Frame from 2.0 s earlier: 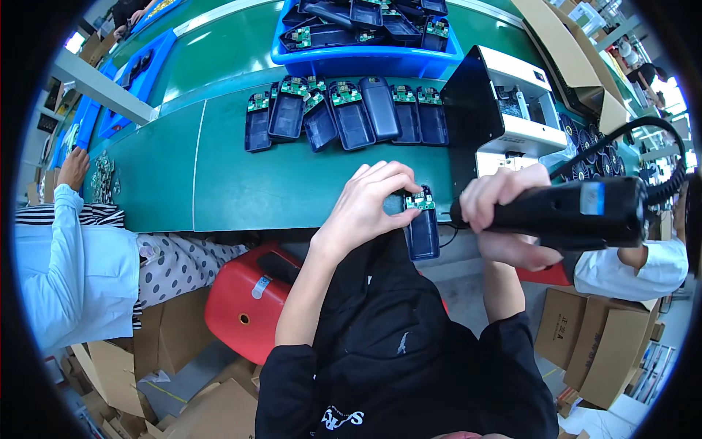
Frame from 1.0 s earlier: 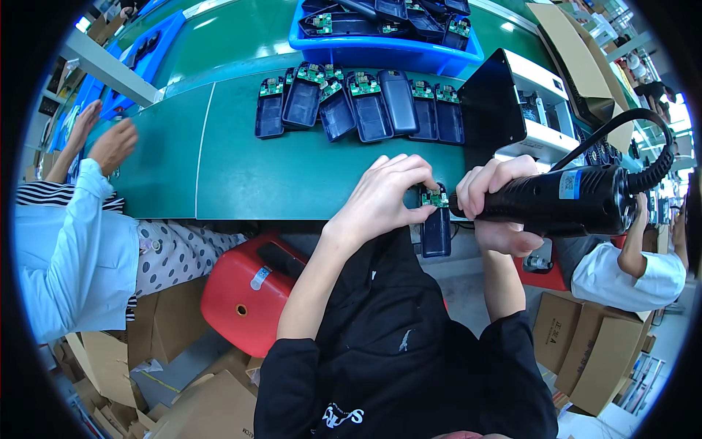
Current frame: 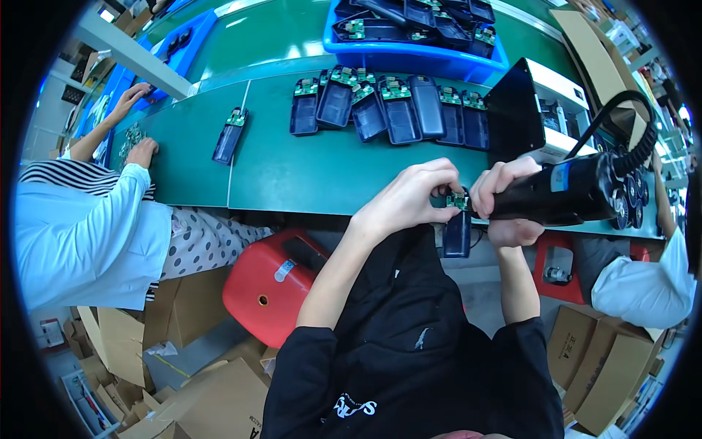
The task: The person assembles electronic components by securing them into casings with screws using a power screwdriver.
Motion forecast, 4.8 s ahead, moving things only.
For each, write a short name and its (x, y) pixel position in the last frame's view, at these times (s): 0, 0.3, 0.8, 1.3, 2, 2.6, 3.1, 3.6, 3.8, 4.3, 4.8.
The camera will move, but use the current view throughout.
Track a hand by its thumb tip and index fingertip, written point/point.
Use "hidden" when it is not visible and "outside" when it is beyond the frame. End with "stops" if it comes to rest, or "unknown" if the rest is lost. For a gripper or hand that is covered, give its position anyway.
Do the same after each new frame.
black power screwdriver: (552, 193) (552, 199) (635, 233) (573, 144) (586, 165) stops
dark casing with circuit board: (456, 224) (457, 227) (452, 229) (450, 229) (307, 100) (310, 94) hidden hidden hidden hidden hidden
bunch of dark casings: (378, 108) (378, 108) (378, 108) (378, 108) (378, 108) (363, 100) (354, 102) (331, 97) (346, 66) hidden (627, 76)
left hand: (454, 214)/(454, 195) (453, 213)/(454, 193) (447, 215)/(451, 195) (445, 212)/(450, 194) (296, 83)/(290, 64) (328, 89)/(298, 83) (324, 98)/(311, 88) (316, 109)/(297, 91) (333, 83)/(306, 63) unknown
right hand: (541, 240)/(498, 181) (533, 246)/(494, 184) (645, 255)/(618, 211) (570, 142)/(585, 130) (390, 119)/(441, 69) (364, 110)/(408, 68) (351, 115)/(381, 72) (350, 120)/(355, 74) (373, 99)/(381, 43) unknown

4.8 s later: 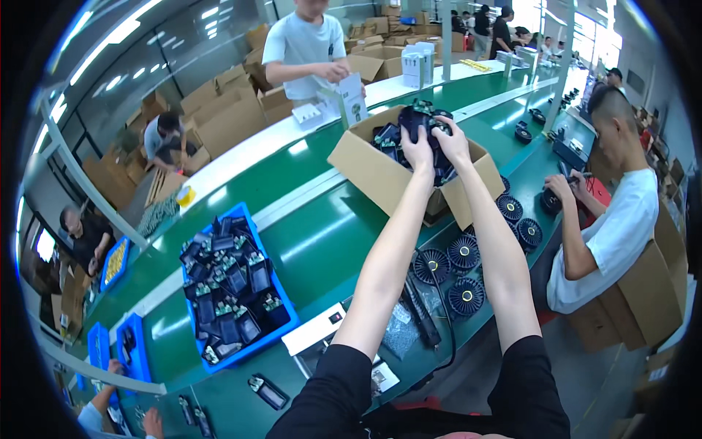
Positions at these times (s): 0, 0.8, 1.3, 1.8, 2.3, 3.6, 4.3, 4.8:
bunch of dark casings: (426, 130) (419, 155) hidden hidden hidden hidden hidden hidden
pair of dark casings: (311, 357) (311, 357) (311, 357) (312, 355) (293, 387) (278, 389) (272, 407) (395, 151)
left hand: (422, 122)/(407, 115) (419, 138)/(394, 117) (263, 367)/(235, 355) (320, 349)/(289, 339) (287, 381)/(285, 373) (267, 381)/(266, 379) (237, 408)/(245, 387) outside/(293, 435)
right hand: (434, 124)/(438, 113) (431, 134)/(436, 132) (454, 127)/(453, 119) (367, 415)/(356, 414) (312, 421)/(310, 391) (282, 386)/(280, 369) (276, 417)/(264, 385) (390, 159)/(399, 113)

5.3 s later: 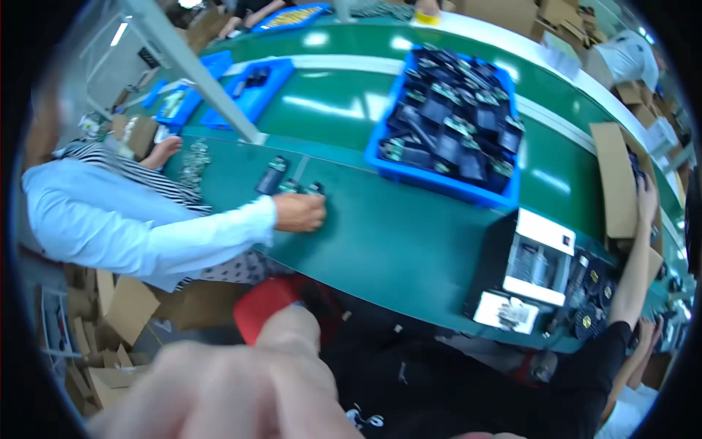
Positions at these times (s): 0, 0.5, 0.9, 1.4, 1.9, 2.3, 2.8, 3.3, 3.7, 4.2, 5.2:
black power screwdriver: (571, 294) (571, 294) (571, 294) (571, 294) (577, 279) (600, 355) (574, 359) (564, 346) (531, 372) (501, 342) hidden
dark casing with circuit board: (285, 204) (285, 204) (332, 216) (333, 225) (405, 287) (427, 304) (434, 313) (439, 318) stops
left hand: (424, 381)/(422, 373) (286, 339)/(281, 330) (333, 207)/(344, 190) (335, 219)/(344, 200) (409, 278)/(412, 260) (433, 296)/(439, 279) (438, 303)/(444, 288) (441, 307)/(448, 294) stops
right hand: (643, 178)/(647, 174) (644, 203)/(647, 188) (544, 383)/(550, 371) (560, 336)/(571, 326) (569, 280)/(580, 286) (629, 354)/(619, 320) (597, 389)/(595, 332) (571, 368)/(572, 316) (535, 421)/(549, 348) (476, 368)/(491, 304) unknown

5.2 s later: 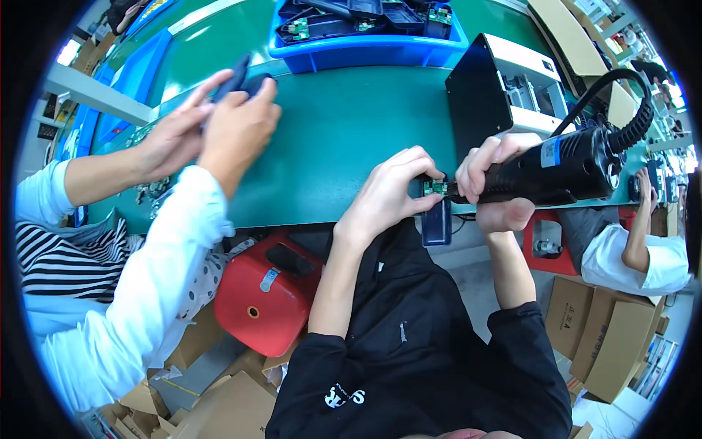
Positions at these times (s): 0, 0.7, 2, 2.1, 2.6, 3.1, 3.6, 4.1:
black power screwdriver: hidden (579, 239) (623, 233) (637, 237) (631, 183) (615, 214) (546, 188) (544, 186)
dark casing with circuit board: (435, 212) (417, 144) (418, 126) stops
dark casing with circuit board: (220, 159) (220, 159) (255, 219) (271, 220) (406, 220) (432, 215) stops
left hand: (435, 199)/(434, 179) (423, 122)/(420, 106) (256, 210)/(251, 187) (263, 210)/(259, 187) (399, 206)/(403, 184) (423, 200)/(425, 181) (425, 201)/(424, 182) (429, 203)/(427, 183)

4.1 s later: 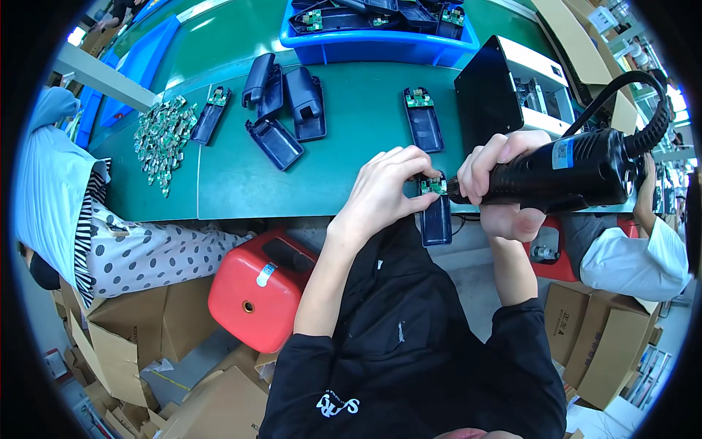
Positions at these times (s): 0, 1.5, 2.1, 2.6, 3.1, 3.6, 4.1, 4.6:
black power screwdriver: (554, 176) (575, 219) (611, 217) (609, 213) (632, 207) (620, 183) (598, 211) (548, 185)
dark casing with circuit board: (434, 211) (384, 158) (387, 127) stops
dark casing with circuit board: (211, 115) (211, 115) (211, 115) (224, 136) (280, 210) (378, 227) (428, 215) (429, 216)
left hand: (432, 199)/(430, 178) (390, 147)/(388, 128) (227, 126)/(219, 112) (223, 123)/(226, 104) (268, 200)/(261, 175) (366, 214)/(362, 193) (421, 203)/(421, 183) (425, 204)/(424, 186)
right hand: (539, 234)/(497, 146) (575, 266)/(547, 191) (621, 243)/(598, 195) (624, 239)/(598, 192) (653, 238)/(628, 173) (643, 209)/(609, 151) (605, 284)/(572, 177) (530, 270)/(492, 163)

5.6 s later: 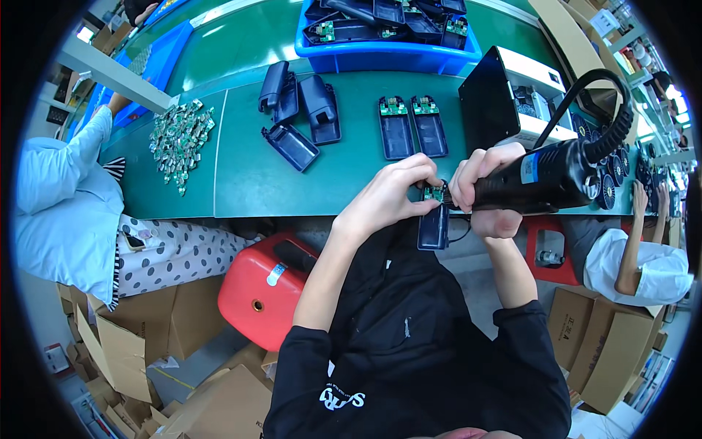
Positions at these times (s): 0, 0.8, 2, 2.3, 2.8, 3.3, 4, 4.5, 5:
black power screwdriver: (526, 183) (605, 239) (554, 128) (556, 126) (554, 131) (554, 134) (551, 150) (557, 138) hidden
dark casing with circuit board: (433, 216) (400, 115) (409, 128) (401, 124) (525, 26) (632, 79) hidden hidden hidden
left hand: (432, 204)/(431, 187) (393, 111)/(382, 90) (406, 138)/(404, 100) (398, 140)/(398, 104) (502, 39)/(534, 5) (613, 78)/(630, 82) (660, 160)/(667, 164) (620, 245)/(653, 202) (285, 408)/(287, 395)
right hand: (515, 235)/(481, 163) (601, 274)/(597, 216) (552, 133)/(563, 123) (553, 135)/(560, 125) (550, 137)/(559, 126) (549, 140)/(559, 129) (546, 140)/(555, 129) (555, 128)/(561, 117) (569, 135)/(575, 120)

